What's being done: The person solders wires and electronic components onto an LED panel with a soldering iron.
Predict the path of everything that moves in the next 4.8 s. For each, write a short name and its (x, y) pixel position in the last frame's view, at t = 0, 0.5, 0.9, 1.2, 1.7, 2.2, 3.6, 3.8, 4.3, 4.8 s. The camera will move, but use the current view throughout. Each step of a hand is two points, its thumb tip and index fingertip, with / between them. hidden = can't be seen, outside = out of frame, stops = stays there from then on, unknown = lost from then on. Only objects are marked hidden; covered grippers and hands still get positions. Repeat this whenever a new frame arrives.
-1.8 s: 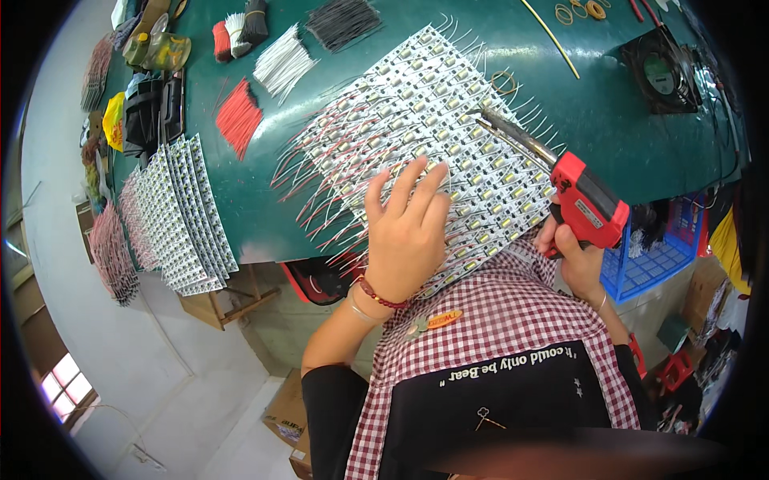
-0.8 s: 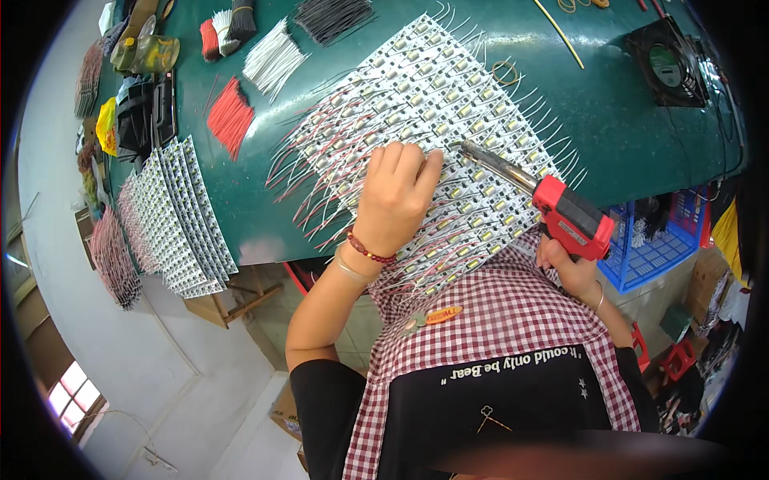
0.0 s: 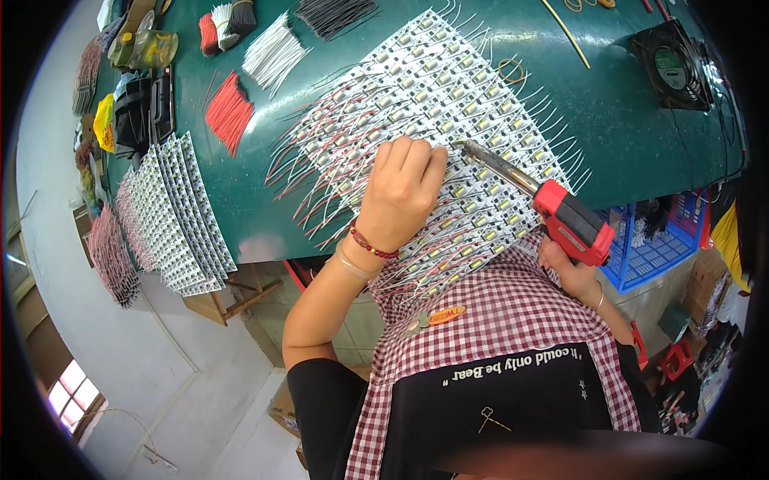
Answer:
red soldering gun: (560, 209) (560, 209) (556, 206) (565, 207) (562, 205) (568, 204) (575, 203) (575, 205) (567, 219) (560, 223)
left hand: (431, 173)/(438, 152) (428, 174)/(441, 154) (432, 168)/(438, 148) (433, 168)/(439, 148) (423, 172)/(441, 148) (424, 171)/(442, 149) (432, 167)/(439, 148) (415, 167)/(431, 153) (432, 177)/(450, 162) (439, 182)/(447, 164)
right hand: (539, 255)/(536, 237) (540, 251)/(538, 233) (537, 249)/(535, 234) (549, 243)/(547, 242) (541, 247)/(540, 230) (544, 246)/(544, 227) (554, 241)/(553, 208) (554, 243)/(553, 208) (547, 256)/(546, 246) (542, 254)/(543, 256)

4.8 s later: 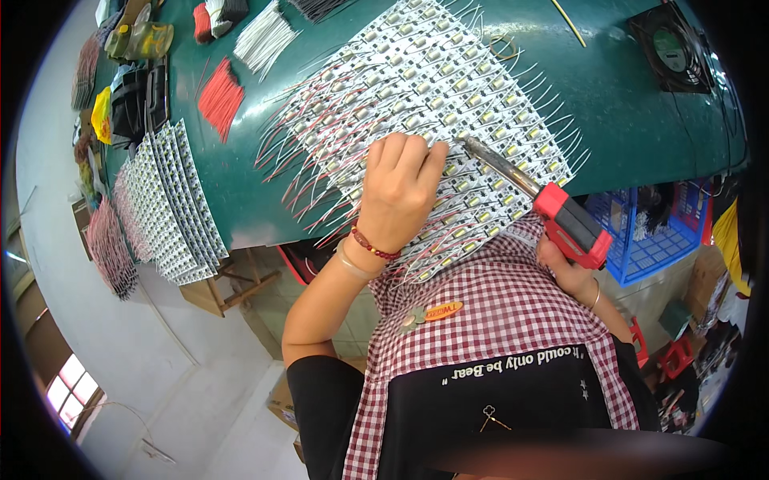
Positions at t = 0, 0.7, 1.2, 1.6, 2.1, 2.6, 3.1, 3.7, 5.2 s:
red soldering gun: (560, 212) (564, 215) (575, 214) (580, 216) (565, 231) (575, 231) (580, 234) (571, 245) (580, 245)
left hand: (431, 166)/(439, 147) (434, 165)/(440, 147) (427, 162)/(435, 147) (423, 174)/(441, 159) (444, 175)/(459, 161) (445, 174)/(459, 162) (452, 193)/(473, 181) (459, 194)/(465, 177) (423, 201)/(444, 190)
right hand: (541, 245)/(542, 247) (543, 244)/(542, 244) (544, 251)/(542, 230) (558, 249)/(552, 235) (541, 265)/(543, 252) (547, 264)/(547, 252) (549, 266)/(548, 255) (546, 274)/(548, 266) (549, 274)/(551, 269)

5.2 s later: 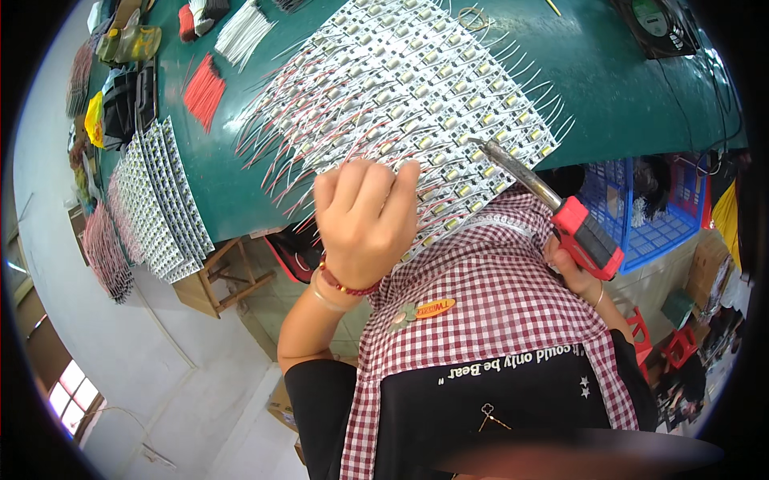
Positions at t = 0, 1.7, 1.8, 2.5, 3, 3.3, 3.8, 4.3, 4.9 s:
red soldering gun: (577, 227) (572, 232) (571, 233) (564, 242) (579, 227) (604, 184) (609, 168) (612, 168) (584, 208)
left hand: (401, 180)/(422, 165) (445, 183)/(458, 172) (445, 183)/(458, 172) (446, 181)/(455, 169) (441, 176)/(454, 163) (386, 149)/(396, 136) (258, 42)/(253, 44) (247, 45)/(248, 43) (437, 193)/(459, 177)
right hand: (546, 258)/(547, 253) (543, 263)/(546, 255) (542, 263)/(545, 255) (542, 266)/(546, 253) (549, 255)/(546, 247) (581, 220)/(571, 184) (589, 203)/(578, 168) (592, 197)/(579, 160) (567, 242)/(559, 217)

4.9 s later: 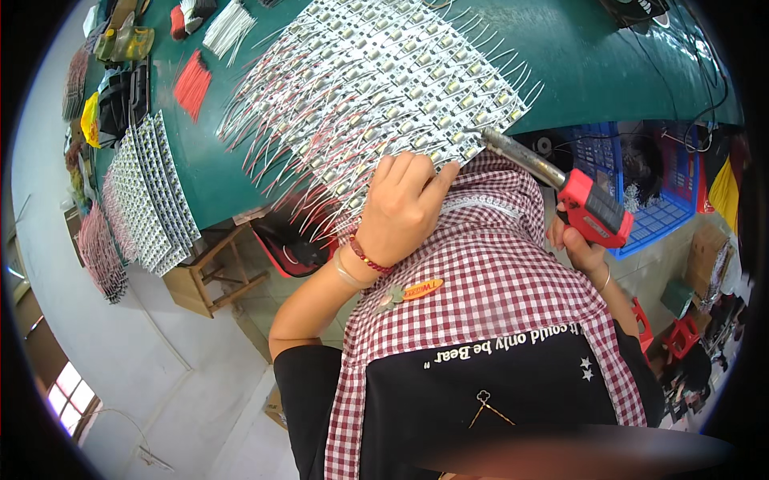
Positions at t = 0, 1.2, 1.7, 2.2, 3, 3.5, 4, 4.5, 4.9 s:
red soldering gun: (583, 200) (571, 228) (569, 228) (586, 221) (614, 121) (604, 99) (606, 91) (620, 77) (611, 69)
small bunch of red wires: hidden hidden hidden hidden hidden hidden (205, 83) (190, 107) (188, 91)
left hand: (432, 184)/(455, 167) (433, 180)/(457, 166) (433, 179)/(455, 165) (433, 179)/(455, 165) (244, 53)/(239, 56) (214, 84)/(202, 82) (208, 89)/(203, 84) (177, 102)/(187, 94) (180, 87)/(187, 78)
right hand: (565, 235)/(558, 209) (546, 258)/(548, 247) (545, 253)/(547, 245) (561, 250)/(551, 229) (604, 168)/(570, 129) (598, 142)/(566, 109) (596, 137)/(565, 98) (606, 116)/(574, 83) (603, 112)/(567, 76)

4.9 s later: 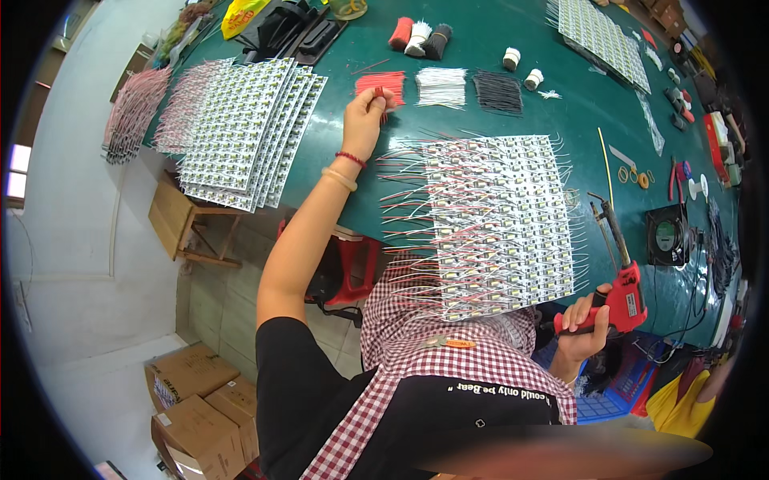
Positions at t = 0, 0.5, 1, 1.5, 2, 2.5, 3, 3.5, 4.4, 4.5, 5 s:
red soldering gun: (625, 288) (629, 281) (631, 282) (634, 261) (588, 243) (568, 250) (581, 256) (611, 247) (570, 199) stops
small bunch of red wires: (383, 103) (399, 109) (382, 95) (447, 114) (547, 267) (541, 272) (548, 273) (535, 224) (502, 156) stops
left hand: (382, 95)/(390, 94) (398, 103)/(407, 98) (380, 96)/(381, 91) (444, 126)/(447, 125) (540, 272)/(541, 268) (535, 276)/(538, 273) (537, 270)/(543, 265) (520, 215)/(530, 214) (485, 154)/(501, 148) stops
right hand: (609, 307)/(602, 282) (613, 301)/(606, 279) (616, 300)/(608, 278) (612, 286)/(611, 261) (548, 274)/(561, 263) (536, 282)/(557, 258) (547, 282)/(559, 272) (584, 271)/(585, 252) (558, 222)/(557, 222) (556, 224)/(556, 224) (553, 229)/(557, 230)

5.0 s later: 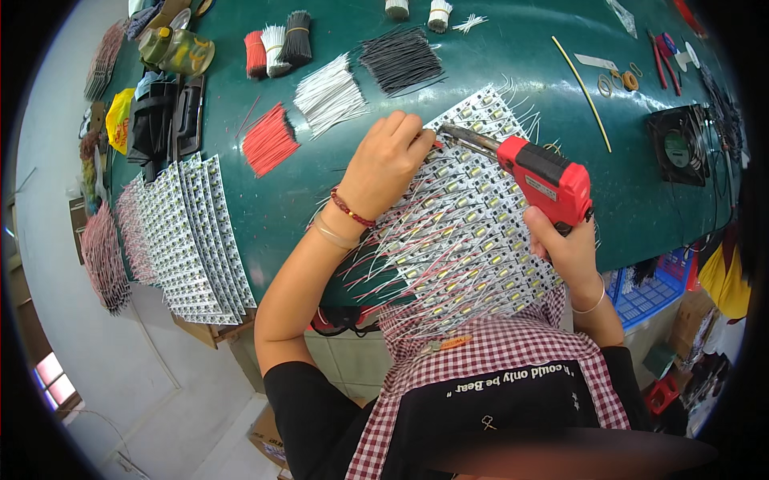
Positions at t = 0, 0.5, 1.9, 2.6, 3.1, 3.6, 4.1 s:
red soldering gun: (531, 172) (559, 166) (555, 187) (563, 204) stops
small bunch of red wires: (435, 144) (437, 144) (448, 155) (459, 169) stops
left hand: (419, 150)/(430, 137) (419, 150)/(430, 138) (435, 163)/(442, 150) (445, 181)/(448, 168) (443, 179)/(457, 165) (442, 176)/(456, 165) (447, 180)/(453, 166)
right hand: (523, 213)/(530, 205) (550, 210)/(547, 215) (544, 228)/(546, 222) (550, 246)/(552, 235) (550, 248)/(551, 233) stops

